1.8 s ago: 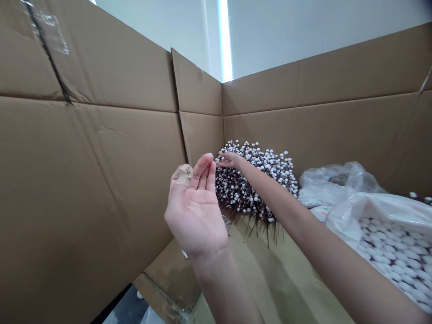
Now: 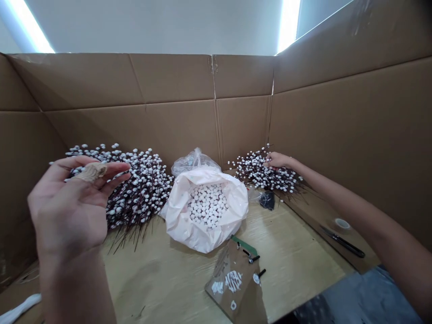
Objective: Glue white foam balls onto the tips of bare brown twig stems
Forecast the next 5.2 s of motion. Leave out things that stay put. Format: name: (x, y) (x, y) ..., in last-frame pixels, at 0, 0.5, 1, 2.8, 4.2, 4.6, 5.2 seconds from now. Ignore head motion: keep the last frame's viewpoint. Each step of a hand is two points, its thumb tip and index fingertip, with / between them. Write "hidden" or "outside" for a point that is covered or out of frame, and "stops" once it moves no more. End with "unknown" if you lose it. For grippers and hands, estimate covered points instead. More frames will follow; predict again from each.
brown twig stem with some bare tips: (267, 157) (265, 131) (212, 163) (195, 210) stops
left hand: (104, 167)/(98, 165) (139, 170)/(135, 168) (226, 212)/(226, 209) (206, 250)/(209, 247) (208, 252)/(211, 247) (208, 252)/(211, 247) (209, 254)/(209, 252)
right hand: (263, 165)/(267, 166) (264, 136)/(262, 140) (208, 166)/(210, 168) unknown

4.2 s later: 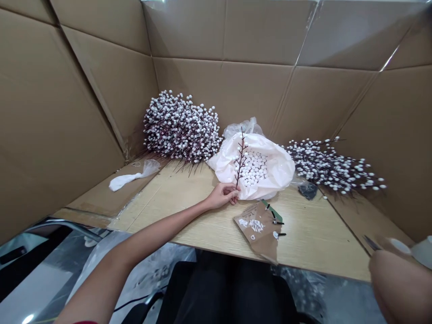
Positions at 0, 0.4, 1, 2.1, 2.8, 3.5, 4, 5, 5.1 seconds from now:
small black glue applicator stick: (281, 235) (281, 235) (281, 235) (281, 235) (281, 235) (281, 235) (281, 235) (293, 217) (293, 215)

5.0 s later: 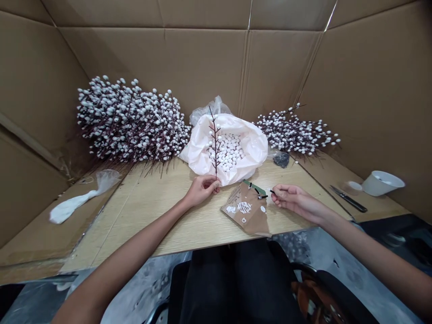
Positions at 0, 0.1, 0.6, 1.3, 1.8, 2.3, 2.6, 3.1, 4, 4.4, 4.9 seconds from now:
small black glue applicator stick: (273, 193) (273, 190) (248, 199) (243, 188) (221, 160) (221, 160) (219, 162) (223, 160) (222, 162) (227, 157) (240, 143)
right hand: (275, 194)/(276, 196) (274, 194)/(275, 194) (250, 200)/(251, 199) (247, 188)/(247, 188) (226, 163)/(225, 161) (227, 164)/(223, 163) (228, 165)/(221, 165) (230, 163)/(226, 161) (230, 165)/(224, 163) (232, 163)/(230, 158) (244, 149)/(244, 144)

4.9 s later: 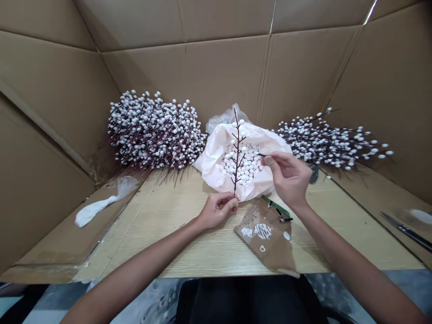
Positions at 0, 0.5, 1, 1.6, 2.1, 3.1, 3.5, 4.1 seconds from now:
brown twig stem with some bare tips: (238, 155) (242, 155) (243, 155) (243, 155) (241, 155) (243, 155) (244, 156) (247, 159)
small black glue applicator stick: (262, 155) (258, 157) (258, 157) (258, 157) (259, 156) (274, 145) (269, 127) (265, 138)
right hand: (266, 162)/(267, 156) (263, 165)/(261, 159) (263, 165)/(261, 158) (264, 164)/(260, 158) (265, 164)/(262, 158) (276, 154)/(278, 144) (273, 135)/(274, 126) (271, 142)/(270, 138)

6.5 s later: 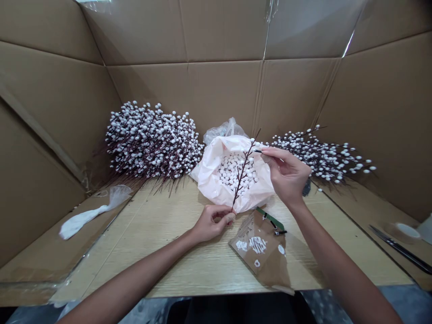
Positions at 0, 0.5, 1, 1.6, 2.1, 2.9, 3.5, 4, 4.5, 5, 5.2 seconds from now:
brown twig stem with some bare tips: (242, 171) (242, 171) (241, 171) (248, 172) (251, 173) stops
small black glue applicator stick: (259, 151) (260, 152) (262, 151) (288, 138) (289, 135) (287, 139) (287, 139) (287, 139) (288, 139) (291, 137) (292, 138)
right hand: (265, 159)/(263, 154) (272, 160)/(260, 160) (274, 158)/(263, 157) (288, 148)/(295, 139) (289, 144)/(294, 136) (289, 146)/(286, 143) (289, 147)/(286, 144) (290, 147)/(286, 143) (290, 146)/(287, 142) (292, 145)/(292, 141) (292, 146)/(293, 141)

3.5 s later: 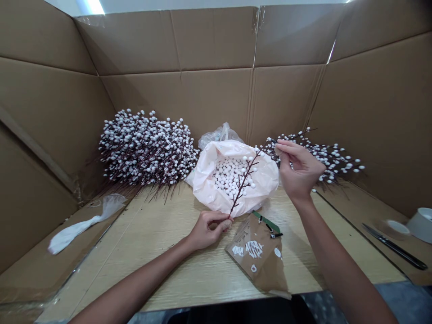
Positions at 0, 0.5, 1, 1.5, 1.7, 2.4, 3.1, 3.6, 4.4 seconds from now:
brown twig stem with some bare tips: (245, 177) (245, 177) (245, 177) (246, 178) (246, 178) (244, 179) (240, 175) (240, 173) (240, 168)
small black glue applicator stick: (276, 144) (276, 144) (277, 143) (279, 142) (280, 143) (272, 146) (287, 137) (277, 225) (289, 257)
right hand: (279, 151)/(276, 148) (280, 151)/(276, 147) (281, 150)/(277, 146) (282, 149)/(281, 145) (281, 150)/(282, 146) (274, 154)/(275, 146) (285, 146)/(289, 140) (282, 222)/(279, 221) (288, 240)/(280, 229)

